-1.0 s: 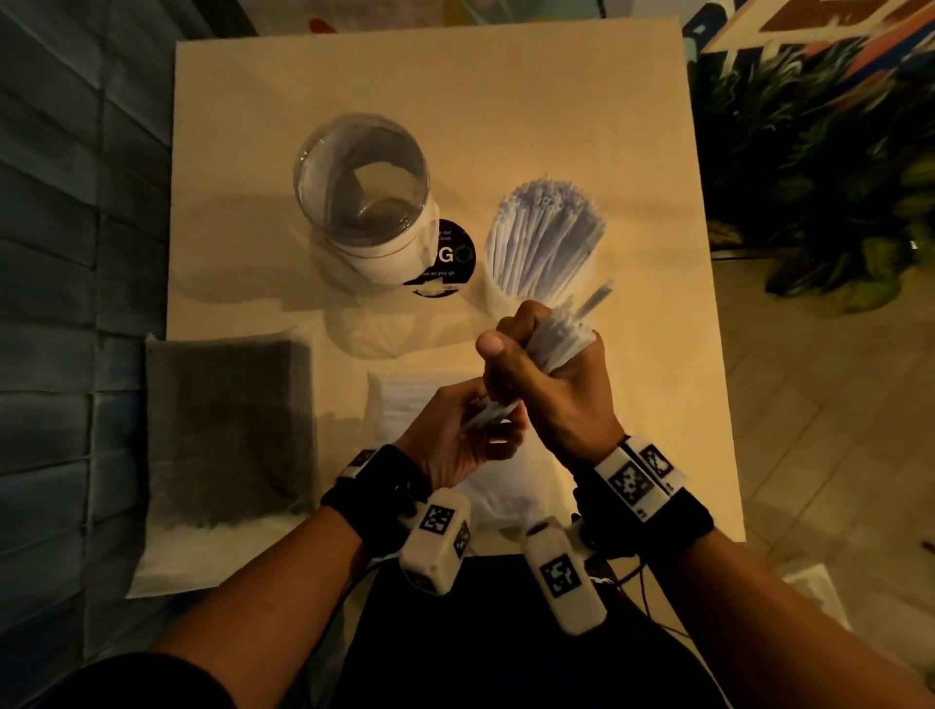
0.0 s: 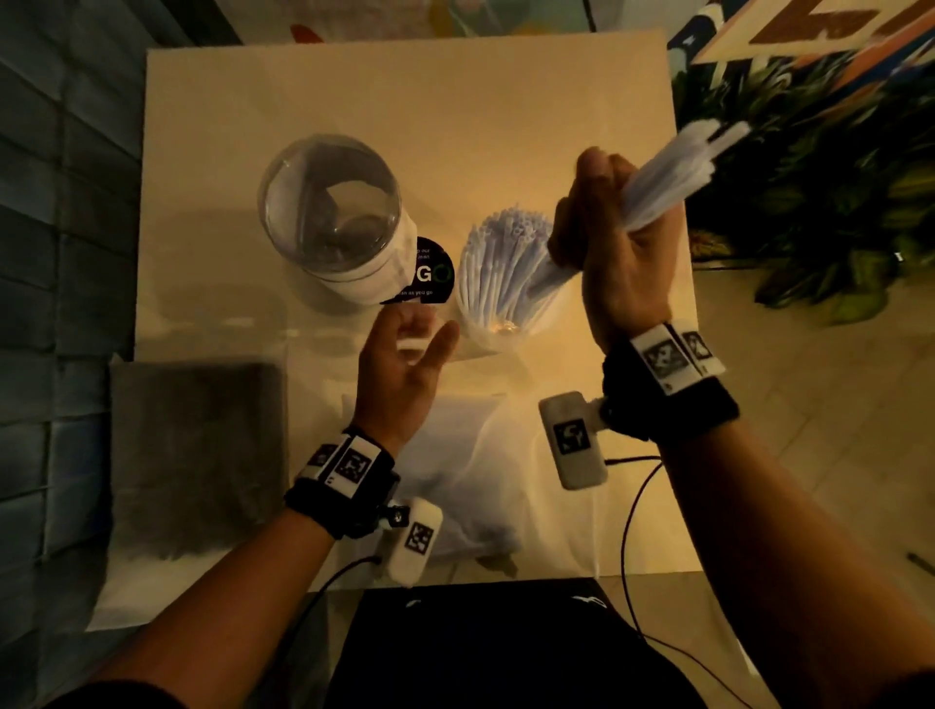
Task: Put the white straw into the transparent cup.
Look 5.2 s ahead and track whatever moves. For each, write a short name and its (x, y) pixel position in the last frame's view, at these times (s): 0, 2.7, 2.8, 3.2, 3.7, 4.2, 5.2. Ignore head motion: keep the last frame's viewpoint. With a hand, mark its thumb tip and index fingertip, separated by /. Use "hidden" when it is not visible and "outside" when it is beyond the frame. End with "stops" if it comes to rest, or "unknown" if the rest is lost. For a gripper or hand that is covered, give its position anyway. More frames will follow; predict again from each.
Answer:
left hand: (455, 326)/(434, 319) (415, 501)/(402, 410) (416, 501)/(402, 411) (418, 502)/(402, 410) (419, 499)/(402, 411) (426, 497)/(405, 406) (431, 487)/(399, 400)
right hand: (579, 160)/(576, 218) (476, 468)/(480, 460) (481, 468)/(484, 456) unknown

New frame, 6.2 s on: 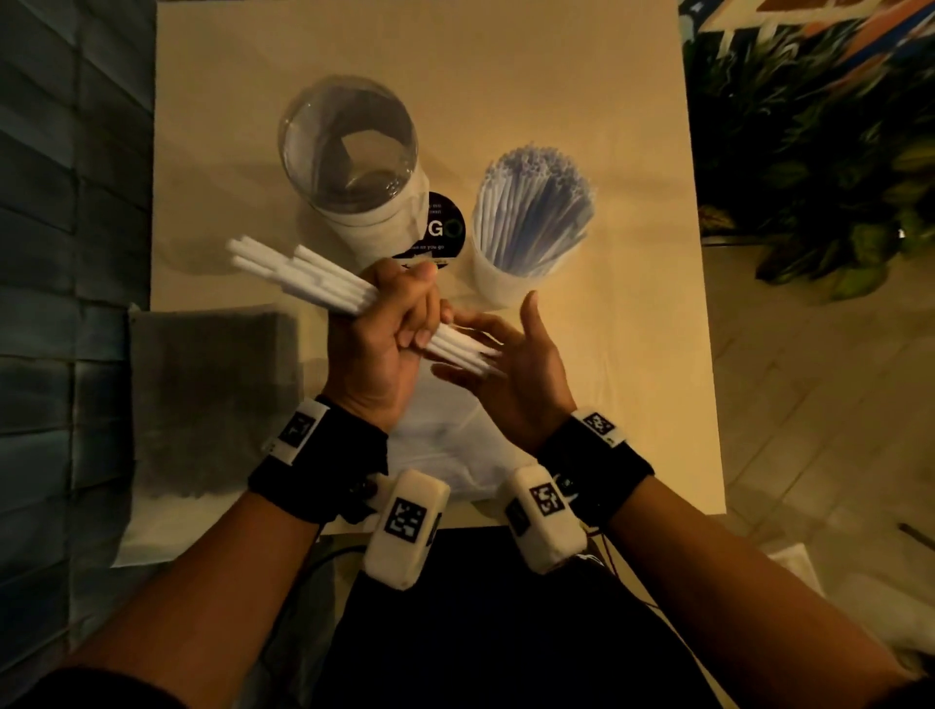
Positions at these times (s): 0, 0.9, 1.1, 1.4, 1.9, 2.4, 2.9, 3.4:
bunch of white straws: (373, 304) (576, 292) (541, 308) (536, 313) (572, 156) hidden hidden hidden
left hand: (432, 275)/(406, 323) (459, 318)/(491, 340) (437, 311)/(507, 331) (486, 343)/(506, 354) (469, 278)/(446, 270) (520, 259)/(463, 207) (532, 228)/(510, 177) (522, 197)/(509, 176)
right hand: (526, 294)/(455, 322) (569, 225)/(565, 286) (505, 260)/(512, 311) (498, 258)/(505, 316) (544, 103)/(538, 162) (578, 123)/(592, 119) (529, 248)/(563, 178) (526, 212)/(539, 176)

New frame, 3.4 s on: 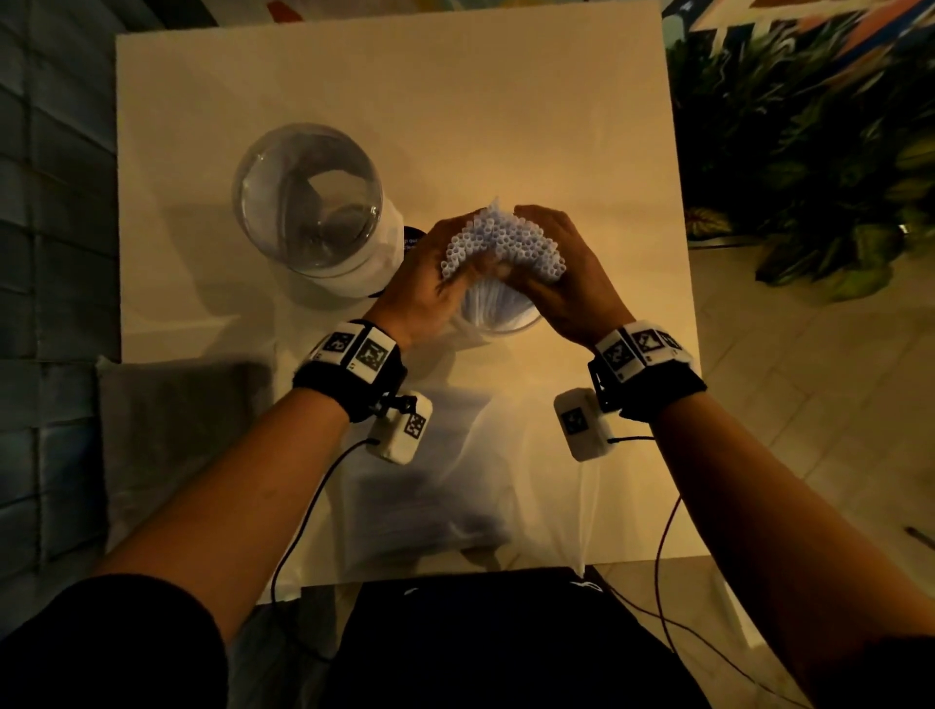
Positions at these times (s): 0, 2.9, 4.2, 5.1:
bunch of white straws: hidden hidden (691, 389) (440, 436)
left hand: (492, 253)/(480, 223) (426, 491)/(409, 396) (434, 488)/(401, 397) (364, 368)/(407, 376)
right hand: (496, 268)/(512, 223) (488, 455)/(496, 440) (718, 431)/(719, 438) (471, 449)/(487, 455)

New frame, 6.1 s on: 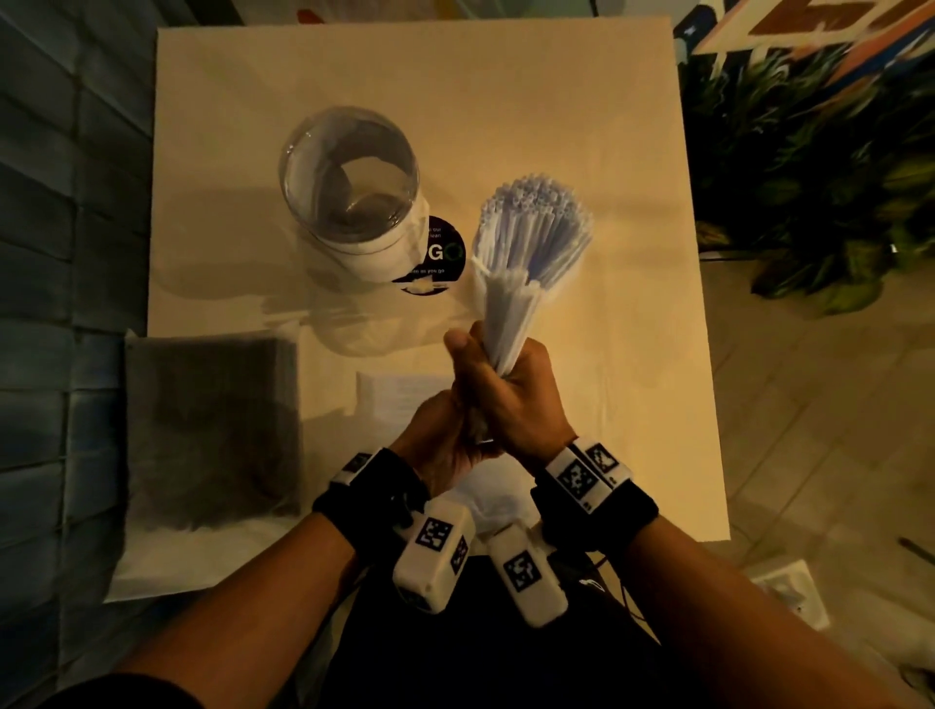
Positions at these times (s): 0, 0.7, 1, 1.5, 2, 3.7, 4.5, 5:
left hand: (480, 374)/(502, 380) (494, 297)/(454, 266) (526, 286)/(468, 230) (554, 246)/(512, 193) (544, 253)/(504, 196) (438, 480)/(425, 378) (447, 476)/(425, 375) (445, 465)/(426, 375)
right hand: (449, 330)/(468, 375) (539, 137)/(542, 183) (592, 193)/(606, 162) (519, 260)/(534, 201) (524, 259)/(557, 187) unknown

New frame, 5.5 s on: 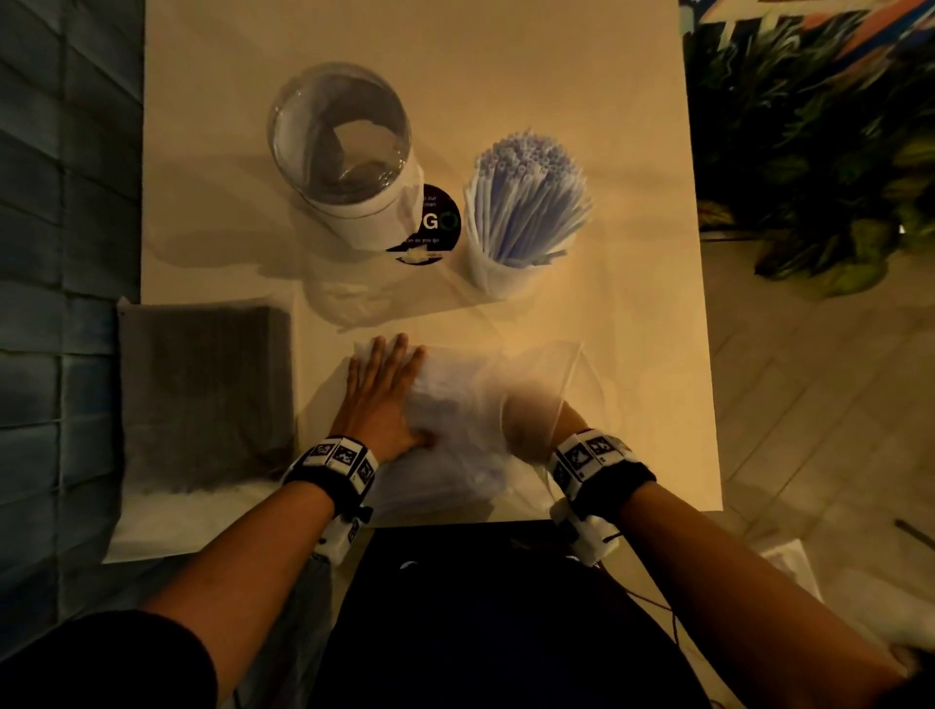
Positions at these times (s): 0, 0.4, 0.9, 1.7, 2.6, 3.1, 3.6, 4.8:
bunch of white straws: hidden (585, 419) (690, 372) (347, 300) (535, 305) (604, 184) hidden hidden
left hand: (440, 438)/(418, 346) (442, 440)/(417, 345) (446, 438)/(417, 344) (363, 235)/(344, 302) (500, 323)/(504, 334) (455, 268)/(493, 302) (464, 253)/(445, 253) (526, 219)/(500, 165)
right hand: (505, 429)/(508, 408) (586, 430)/(600, 437) (691, 414)/(694, 412) (495, 329)/(476, 352) (513, 252)/(494, 302) (573, 119)/(563, 180) (532, 112)/(544, 126) (510, 229)/(538, 161)

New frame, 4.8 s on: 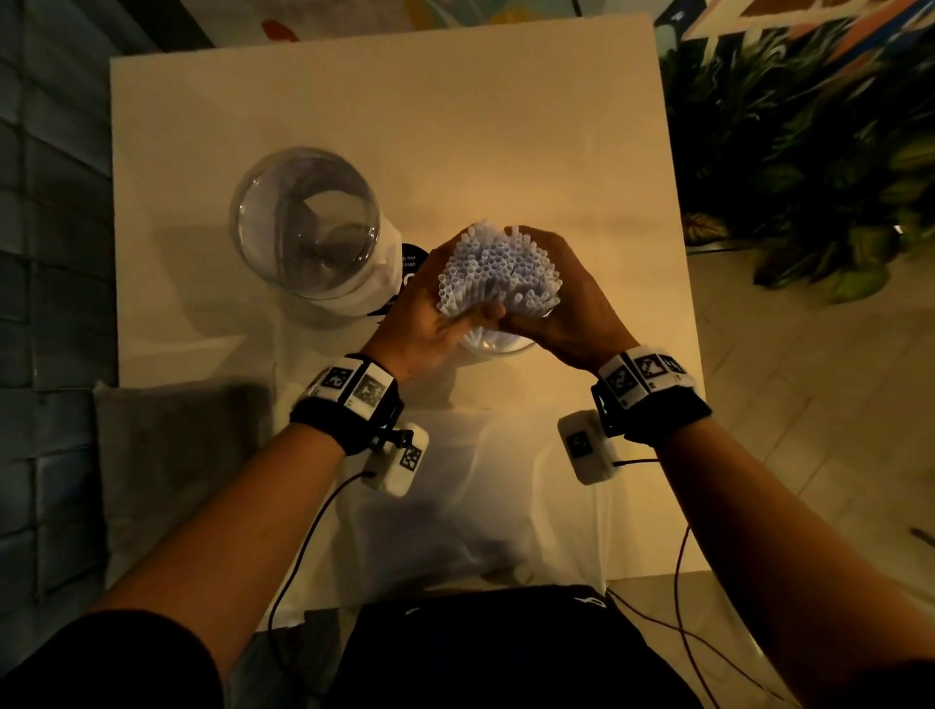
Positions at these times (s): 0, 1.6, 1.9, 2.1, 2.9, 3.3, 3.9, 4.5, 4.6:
bunch of white straws: hidden hidden hidden hidden hidden hidden (653, 450) (506, 441) (460, 454)
left hand: (503, 305)/(475, 241) (418, 504)/(386, 417) (418, 503)/(386, 416) (417, 503)/(386, 416) (418, 501)/(386, 415) (417, 502)/(384, 414) (421, 498)/(383, 413) (429, 459)/(404, 405) (351, 415)/(369, 397)
right hand: (487, 316)/(513, 239) (470, 467)/(459, 464) (460, 482)/(466, 434) (450, 481)/(449, 436) (463, 490)/(462, 445) (544, 500)/(553, 491) (667, 484)/(671, 499) (536, 478)/(552, 492) (500, 489)/(518, 500)

